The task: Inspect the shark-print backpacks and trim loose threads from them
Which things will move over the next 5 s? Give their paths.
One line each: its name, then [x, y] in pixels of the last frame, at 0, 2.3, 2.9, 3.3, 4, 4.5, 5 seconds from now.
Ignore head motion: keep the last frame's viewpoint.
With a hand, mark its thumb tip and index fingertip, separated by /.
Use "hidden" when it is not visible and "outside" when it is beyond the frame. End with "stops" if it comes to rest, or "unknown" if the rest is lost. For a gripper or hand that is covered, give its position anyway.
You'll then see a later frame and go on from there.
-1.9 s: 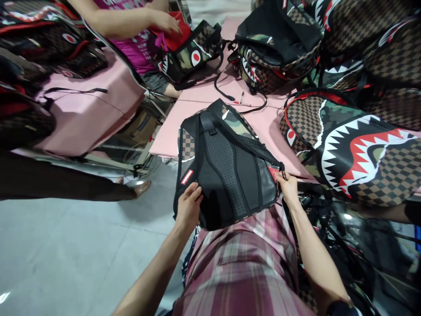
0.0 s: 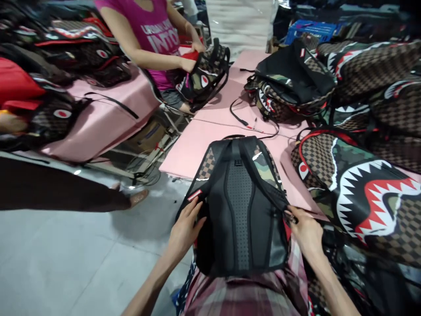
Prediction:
shark-print checkered backpack: [240, 206] [247, 197] [239, 204] [241, 208] [251, 212] [253, 212] [250, 206]
black thread snips: [291, 217] hidden [244, 192] [261, 163] [268, 198] [269, 206] hidden
left hand: [204, 214]/[204, 201] [278, 226]/[282, 219] [232, 150]/[234, 157] [243, 157]/[238, 167] [250, 171]/[245, 178] [243, 203]/[245, 202] [243, 202]/[244, 202]
right hand: [287, 219]/[282, 209] [268, 245]/[264, 231] [246, 193]/[237, 192] [263, 162]/[261, 164] [273, 195]/[268, 196] [269, 205]/[265, 194] [258, 193]/[256, 192]

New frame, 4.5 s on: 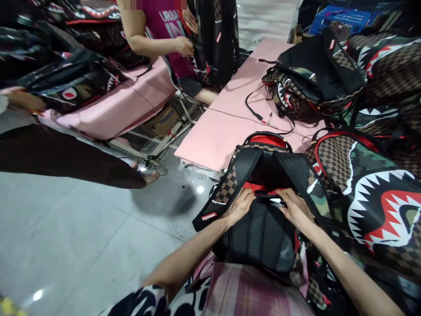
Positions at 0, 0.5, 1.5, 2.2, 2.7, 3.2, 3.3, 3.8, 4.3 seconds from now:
shark-print checkered backpack: [263, 206] [260, 200] [259, 201] [259, 204] [259, 202] [259, 203] [259, 204] [263, 200] [263, 195]
black thread snips: [279, 203] hidden hidden hidden hidden hidden hidden [276, 164] [283, 162]
left hand: [254, 197]/[256, 196] [254, 195]/[255, 196] [257, 182]/[263, 178] [255, 181]/[258, 182] [254, 177]/[257, 180] [257, 176]/[260, 180] [261, 178]/[261, 188] [269, 185]/[267, 183] [268, 187]/[265, 189]
right hand: [280, 202]/[276, 190] [269, 189]/[267, 188] [267, 182]/[267, 183] [272, 180]/[271, 179] [267, 182]/[266, 182] [269, 179]/[268, 181] [270, 177]/[269, 178] [281, 162]/[278, 160] [281, 162]/[278, 161]

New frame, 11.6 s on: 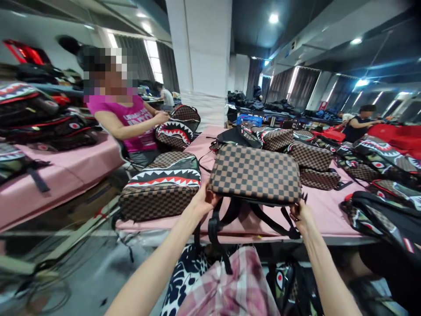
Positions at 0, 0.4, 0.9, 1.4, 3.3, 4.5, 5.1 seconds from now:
shark-print checkered backpack: [255, 174] [240, 174] [245, 174] [249, 175] [229, 238] [230, 235] [228, 240]
black thread snips: [305, 199] [292, 192] [294, 194] [296, 193] [282, 253] [278, 213] [278, 213]
left hand: [212, 181]/[213, 184] [199, 186]/[199, 186] [203, 185]/[203, 186] [230, 198]/[228, 197] [208, 253]/[206, 240] [246, 241]/[251, 235] [254, 225]/[244, 207]
right hand: [296, 196]/[299, 206] [283, 189]/[282, 198] [285, 192]/[285, 201] [286, 192]/[289, 201] [276, 244]/[276, 242] [253, 205]/[254, 198] [254, 210]/[251, 206]

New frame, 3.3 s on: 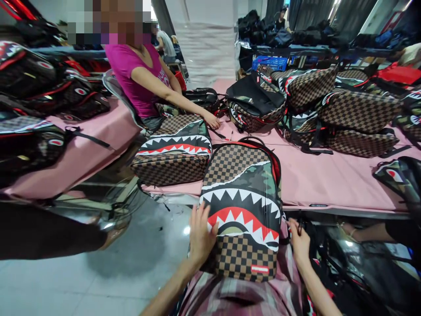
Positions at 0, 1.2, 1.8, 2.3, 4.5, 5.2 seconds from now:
shark-print checkered backpack: [241, 209] [242, 208] [240, 214] [241, 215] [249, 213] [255, 207]
black thread snips: [299, 226] [299, 185] stops
left hand: [220, 224]/[216, 211] [259, 214]/[265, 209] [269, 201]/[259, 180] [260, 195]/[259, 198] [258, 225]/[266, 211] [257, 229]/[268, 220]
right hand: [293, 217]/[293, 213] [269, 177]/[271, 169] [271, 185]/[267, 179] [276, 189]/[278, 177] [279, 177]/[266, 183] [285, 166]/[285, 165]

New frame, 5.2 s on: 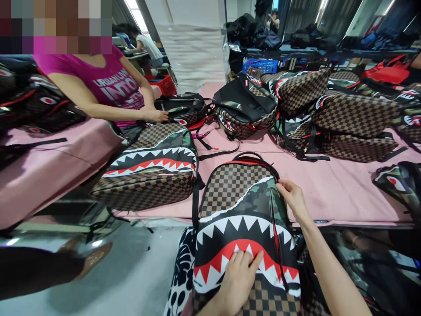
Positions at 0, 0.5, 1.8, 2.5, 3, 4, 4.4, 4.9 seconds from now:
shark-print checkered backpack: [245, 237] [245, 236] [240, 211] [235, 173] [241, 210] [252, 221] [251, 225] [250, 228]
silver pen: hidden hidden hidden [204, 136] [280, 140] [296, 209] [293, 209] [292, 208]
left hand: [248, 266]/[261, 252] [249, 264]/[262, 251] [218, 177]/[218, 176] [219, 182]/[220, 177] [215, 173]/[214, 167] [271, 181]/[266, 178] [268, 179]/[267, 179] [268, 180]/[267, 180]
right hand: [278, 185]/[278, 181] [273, 189]/[275, 183] [258, 152]/[258, 151] [205, 135]/[206, 136] [277, 138]/[274, 135] [277, 193]/[275, 194] [274, 192]/[273, 195] [273, 191]/[272, 194]

